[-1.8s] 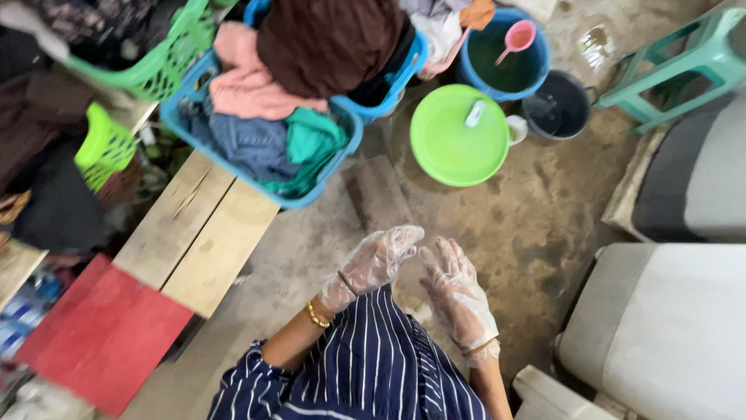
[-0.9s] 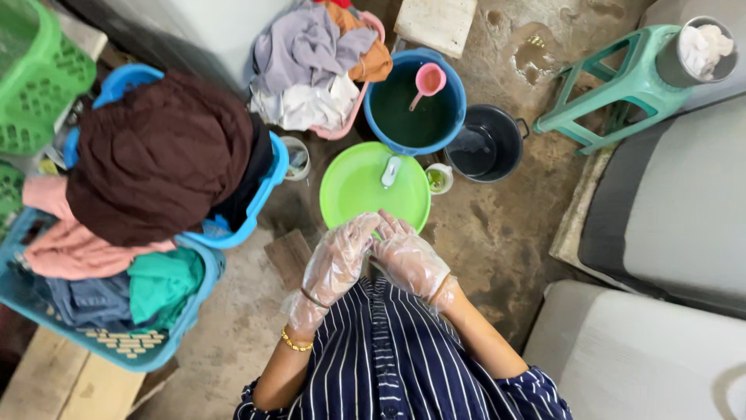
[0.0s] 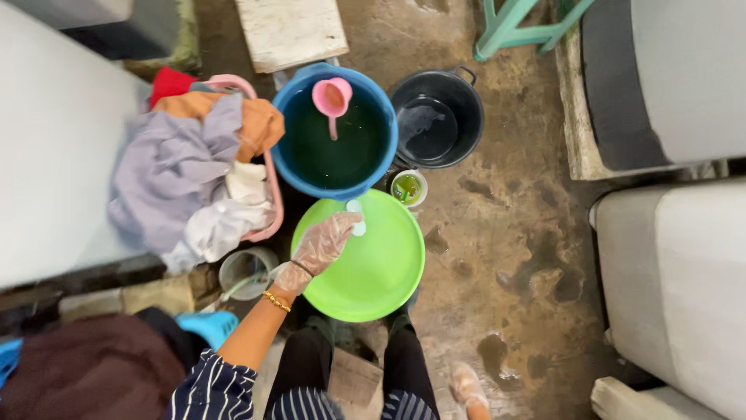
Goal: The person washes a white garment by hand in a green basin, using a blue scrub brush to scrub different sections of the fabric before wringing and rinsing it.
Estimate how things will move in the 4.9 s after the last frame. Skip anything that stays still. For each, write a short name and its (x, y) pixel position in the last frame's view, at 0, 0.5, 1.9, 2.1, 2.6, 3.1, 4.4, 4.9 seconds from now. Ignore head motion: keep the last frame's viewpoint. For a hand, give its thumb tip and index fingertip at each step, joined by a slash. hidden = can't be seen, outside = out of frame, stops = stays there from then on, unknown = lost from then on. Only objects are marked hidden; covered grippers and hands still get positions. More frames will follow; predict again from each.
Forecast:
white shirt: (226, 217) (226, 217) (226, 217) (226, 217) (226, 217) (226, 217) (226, 217) (300, 130)
black bucket: (434, 119) (434, 119) (434, 119) (434, 119) (560, 222) (557, 244) (546, 296) (546, 296)
small white detergent jug: (408, 188) (408, 188) (408, 188) (408, 188) (408, 188) (408, 188) (505, 284) (491, 300)
left hand: (353, 229)/(360, 218) (412, 166)/(421, 154) (406, 146)/(415, 125) (361, 156)/(361, 120) (398, 182)/(401, 152) (442, 232)/(456, 211) (440, 219)/(453, 204) (341, 130)/(329, 100)
right hand: (433, 370)/(433, 350) (424, 367)/(426, 352) (431, 191)/(436, 172) (432, 209)/(436, 191) (530, 232)/(532, 228) (523, 295)/(521, 295) (505, 302)/(507, 301) (505, 304)/(505, 302)

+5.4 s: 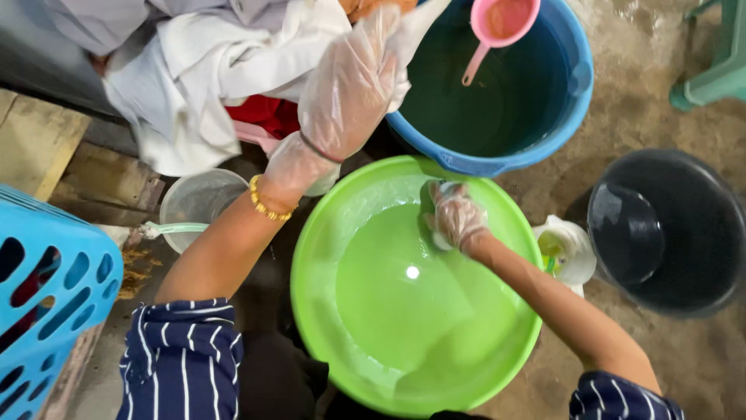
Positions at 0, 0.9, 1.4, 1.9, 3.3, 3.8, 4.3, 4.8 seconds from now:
white shirt: (245, 72) (274, 179) (492, 185) (508, 236) (426, 314) (393, 312) (417, 306) (439, 300)
light blue scrub brush: (444, 216) (457, 319) (457, 319) (457, 319) (457, 319) (457, 319) (457, 319) hidden
left hand: (399, 45)/(381, 13) (475, 193)/(464, 129) (341, 111)/(336, 103) (374, 137)/(375, 126) (464, 190)/(479, 117) (452, 164)/(459, 129) unknown
right hand: (426, 215)/(440, 176) (483, 167)/(469, 159) outside/(734, 148) outside/(725, 165) (627, 178)/(634, 158) (416, 276)/(432, 257) (397, 344)/(405, 310) (619, 215)/(610, 206)

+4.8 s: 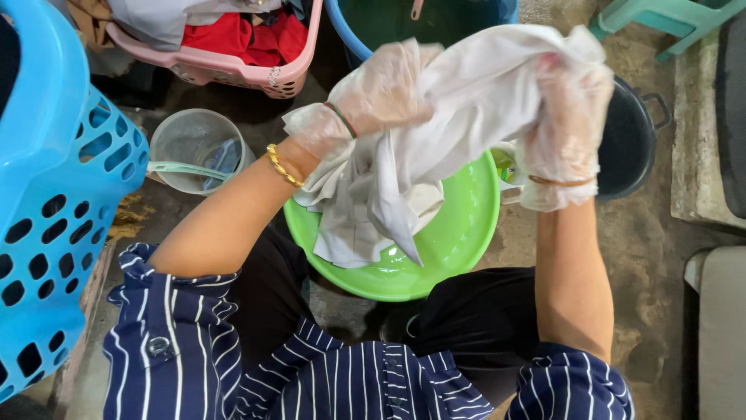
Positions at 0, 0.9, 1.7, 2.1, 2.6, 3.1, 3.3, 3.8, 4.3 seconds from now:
white shirt: (420, 140) (444, 104) (440, 124) (436, 120) (427, 114) (406, 143) (417, 153) (465, 159) (434, 142)
left hand: (434, 101)/(437, 79) (347, 13)/outside (306, 17)/(319, 11) unknown
right hand: (547, 62)/(543, 60) (724, 71)/(714, 56) (679, 98)/(672, 99) (687, 95)/(681, 92) (664, 80)/(653, 74) (485, 159)/(525, 69) (477, 121)/(465, 110) (664, 70)/(626, 48) (625, 57)/(595, 36)

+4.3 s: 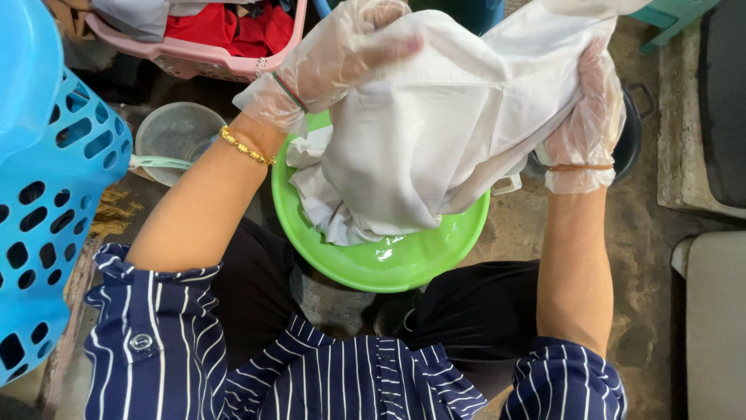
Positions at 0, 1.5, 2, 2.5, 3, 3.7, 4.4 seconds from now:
white shirt: (420, 134) (388, 191) (361, 193) (350, 184) (355, 192) (374, 186) (374, 199)
light blue scrub brush: hidden (419, 121) (419, 121) (427, 84) (405, 133) (419, 130) (474, 127)
left hand: (403, 59)/(409, 46) (341, 242)/(360, 206) (348, 145)/(353, 117) (362, 209)/(374, 177) (313, 194)/(314, 171) (374, 208)/(381, 177) (368, 192)/(376, 183)
right hand: (608, 43)/(578, 23) (478, 253)/(459, 231) (450, 130)/(448, 124) (444, 138)/(451, 125) (416, 184)/(411, 174) (442, 181)/(437, 160) (487, 161)/(491, 156)

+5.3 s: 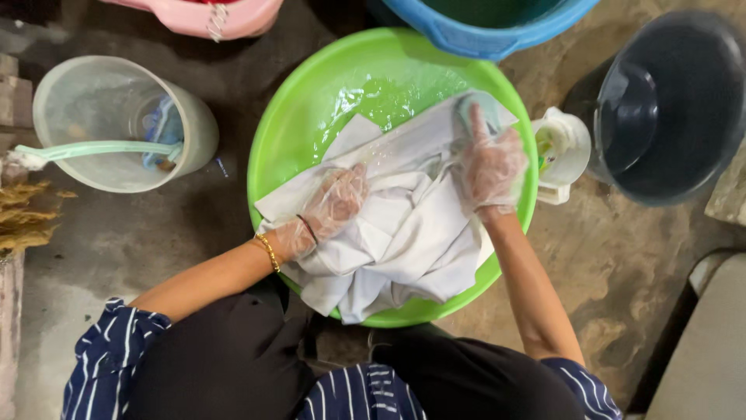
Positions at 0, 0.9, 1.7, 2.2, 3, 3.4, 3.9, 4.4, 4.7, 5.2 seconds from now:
white shirt: (390, 216) (383, 218) (391, 222) (389, 222) (388, 217) (382, 220) (383, 218) (375, 219) (384, 214) (394, 212)
light blue scrub brush: (479, 119) (386, 159) (485, 123) (496, 123) (484, 126) (464, 136) (418, 154) (439, 151) (465, 129) (385, 143)
left hand: (353, 197)/(359, 182) (347, 185)/(347, 186) (348, 159)/(375, 135) (360, 200)/(349, 199) (355, 185)/(352, 177) (355, 198)/(349, 195) (347, 202)/(350, 186) (370, 152)/(374, 103) (323, 184)/(320, 166) (354, 228)/(358, 196)
right hand: (452, 149)/(460, 109) (409, 167)/(385, 140) (478, 148)/(492, 106) (466, 152)/(468, 116) (468, 156)/(452, 113) (449, 160)/(450, 133) (443, 155)/(426, 117) (438, 170)/(429, 132) (463, 152)/(459, 112) (434, 148)/(408, 122)

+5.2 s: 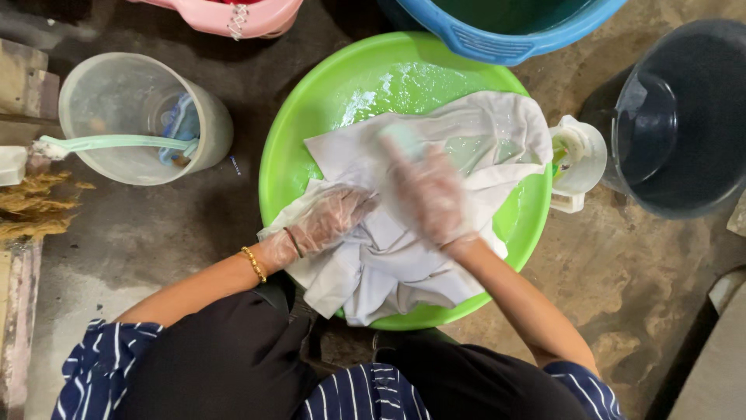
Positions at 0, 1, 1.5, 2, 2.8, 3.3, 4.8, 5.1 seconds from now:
light blue scrub brush: (402, 146) (446, 121) (438, 139) (428, 158) (340, 169) (457, 128) (431, 145) (411, 165)
left hand: (362, 230)/(368, 198) (341, 216)/(354, 203) (350, 218)/(365, 204) (347, 222)/(360, 213) (350, 217)/(354, 216) (340, 207)/(357, 198) (331, 182)/(335, 178) (329, 172)/(328, 171)
right hand: (446, 153)/(421, 127) (435, 149)/(425, 114) (554, 171)/(557, 169) (433, 196)/(427, 168) (376, 157)/(344, 134) (441, 159)/(428, 127) (447, 167)/(435, 137) (434, 169)/(420, 137)

